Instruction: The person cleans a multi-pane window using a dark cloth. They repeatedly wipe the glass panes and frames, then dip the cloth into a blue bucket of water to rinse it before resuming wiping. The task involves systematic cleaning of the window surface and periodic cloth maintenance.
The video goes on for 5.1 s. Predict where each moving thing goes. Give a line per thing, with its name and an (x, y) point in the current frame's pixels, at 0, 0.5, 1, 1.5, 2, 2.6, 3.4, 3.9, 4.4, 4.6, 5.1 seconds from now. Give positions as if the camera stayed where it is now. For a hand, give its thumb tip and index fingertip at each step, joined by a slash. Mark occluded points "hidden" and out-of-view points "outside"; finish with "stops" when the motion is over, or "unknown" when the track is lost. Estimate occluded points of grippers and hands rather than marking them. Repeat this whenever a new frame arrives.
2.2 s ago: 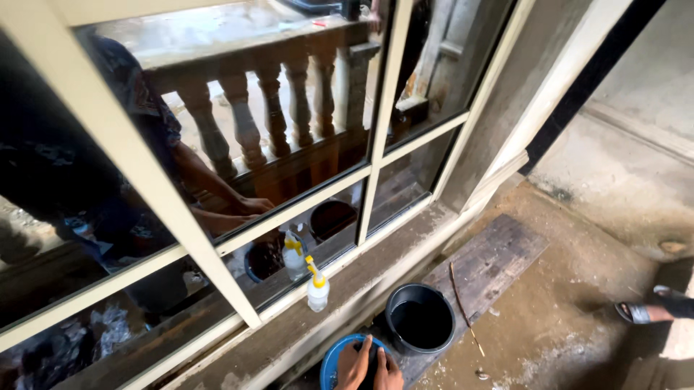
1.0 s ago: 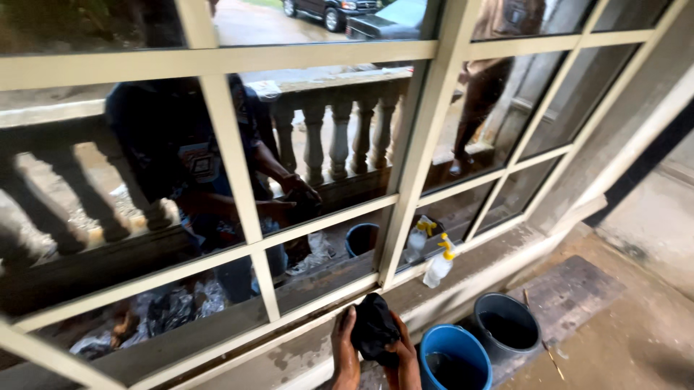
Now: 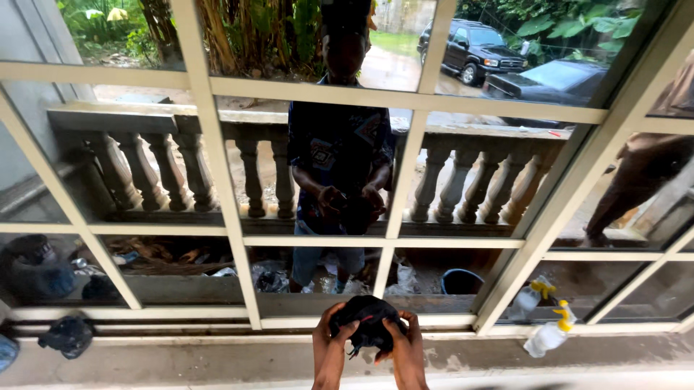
dark cloth: (368, 324) (297, 208) (283, 125) (288, 239) (281, 187) (267, 141) (271, 140) (370, 141) (392, 155) (388, 183) (372, 247)
left hand: (355, 324)/(346, 306) (274, 211)/(267, 190) (257, 139)/(264, 112) (260, 260)/(271, 232) (269, 217)/(260, 169) (265, 154)/(239, 107) (274, 162)/(240, 108) (351, 157)/(351, 121) (390, 168)/(406, 130) (385, 196)/(400, 164) (357, 266)/(378, 235)
right hand: (387, 320)/(393, 313) (317, 233)/(337, 198) (321, 154)/(300, 115) (299, 267)/(302, 240) (293, 218)/(295, 180) (283, 169)/(287, 126) (293, 173)/(291, 130) (381, 158)/(382, 122) (403, 189)/(416, 142) (387, 219)/(415, 168) (383, 274)/(393, 238)

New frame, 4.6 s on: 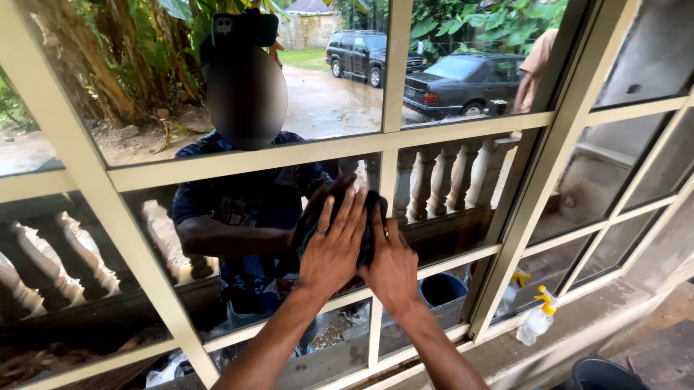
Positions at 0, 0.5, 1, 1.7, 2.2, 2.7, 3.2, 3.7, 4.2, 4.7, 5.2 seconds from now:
dark cloth: (352, 225) (348, 292) (337, 307) (226, 310) (188, 187) (273, 319) (303, 232) (337, 259) (348, 309) (309, 315) (247, 283)
left hand: (353, 240)/(361, 202) (337, 317)/(351, 277) (328, 347)/(327, 298) (212, 328)/(190, 307) (155, 214)/(151, 176) (260, 361)/(241, 319) (298, 266)/(269, 220) (335, 297)/(333, 248) (345, 340)/(342, 303) (301, 363)/(296, 318) (228, 321)/(211, 275)
right hand: (362, 264)/(378, 203) (369, 319)/(367, 276) (358, 339)/(362, 294) (252, 332)/(256, 304) (238, 195)/(215, 164) (295, 343)/(295, 299) (319, 258)/(332, 204) (360, 295)/(356, 258) (360, 337)/(359, 303) (331, 349)/(324, 320) (284, 310)/(274, 283)

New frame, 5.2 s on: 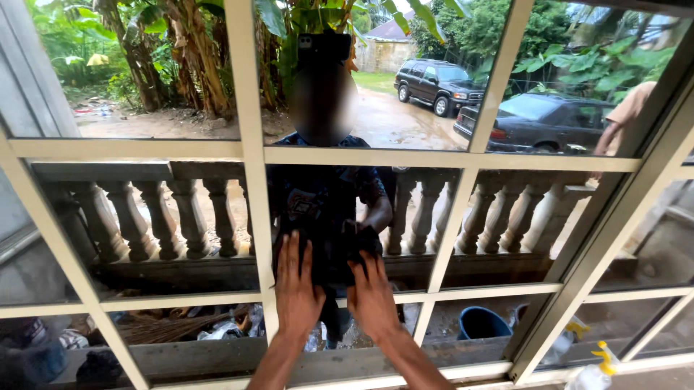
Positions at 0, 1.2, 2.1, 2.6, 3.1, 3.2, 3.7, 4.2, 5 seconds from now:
dark cloth: (331, 258) (307, 141) (396, 59) (451, 9) (485, 29) (482, 39) (444, 154) (390, 164) (328, 162)
left hand: (310, 286)/(307, 243) (292, 177)/(286, 120) unknown
right hand: (356, 288)/(352, 263) (333, 176)/(313, 126) unknown

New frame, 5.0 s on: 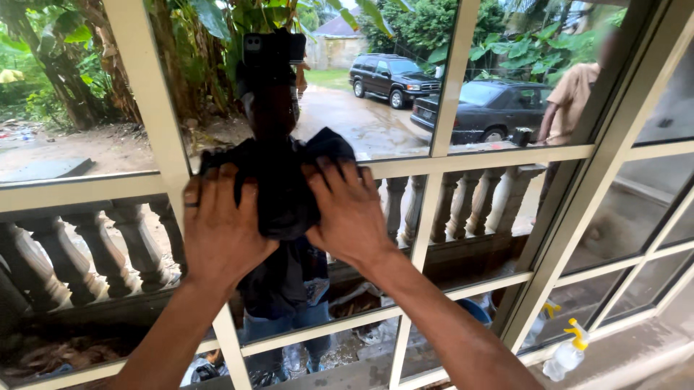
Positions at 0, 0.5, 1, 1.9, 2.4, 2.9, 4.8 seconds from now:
dark cloth: (280, 186) (393, 177) (399, 174) (401, 180) (264, 192) (251, 158) outside
left hand: (274, 219)/(249, 177) (376, 214)/(376, 171) (381, 211)/(384, 172) (370, 216)/(377, 177) (242, 240)/(226, 187) (256, 201)/(214, 129) outside
right hand: (310, 219)/(308, 165) (398, 202)/(411, 158) (398, 191)/(419, 141) (399, 201)/(419, 153) (300, 236)/(290, 171) (284, 206)/(267, 140) outside

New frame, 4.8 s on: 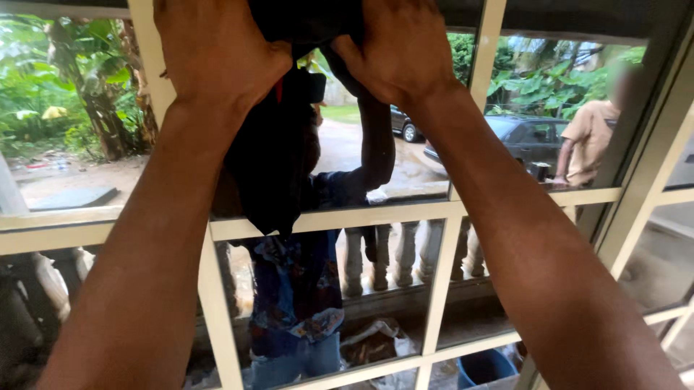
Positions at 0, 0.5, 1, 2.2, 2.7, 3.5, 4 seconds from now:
dark cloth: (304, 32) (428, 28) (462, 48) (451, 218) (334, 224) (318, 356) (324, 271)
left hand: (257, 41)/(244, 2) (405, 37)/(397, 18) (433, 71)/(446, 31) (450, 239)/(450, 207) (318, 237)/(317, 210) (288, 299)/(298, 303) (282, 291)/(257, 257)
right hand: (343, 37)/outside (471, 10)/(479, 16) (478, 59)/(484, 23) (471, 252)/(485, 212) (352, 257)/(364, 207) outside/(347, 312) (356, 250)/(365, 223)

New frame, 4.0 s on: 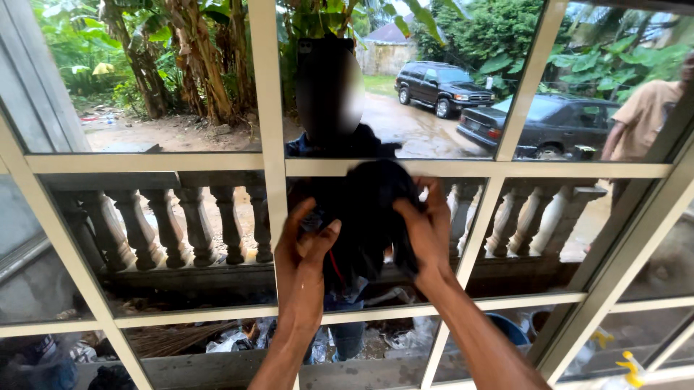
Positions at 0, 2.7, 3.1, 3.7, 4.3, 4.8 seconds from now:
dark cloth: (369, 222) (525, 8) (486, 64) (453, 144) (311, 157) (472, 166)
left hand: (335, 232)/(310, 204) (494, 4)/(483, 9) (458, 99)/(460, 40) (403, 209)/(411, 168) (298, 212)/(288, 175) (444, 224)/(448, 174)

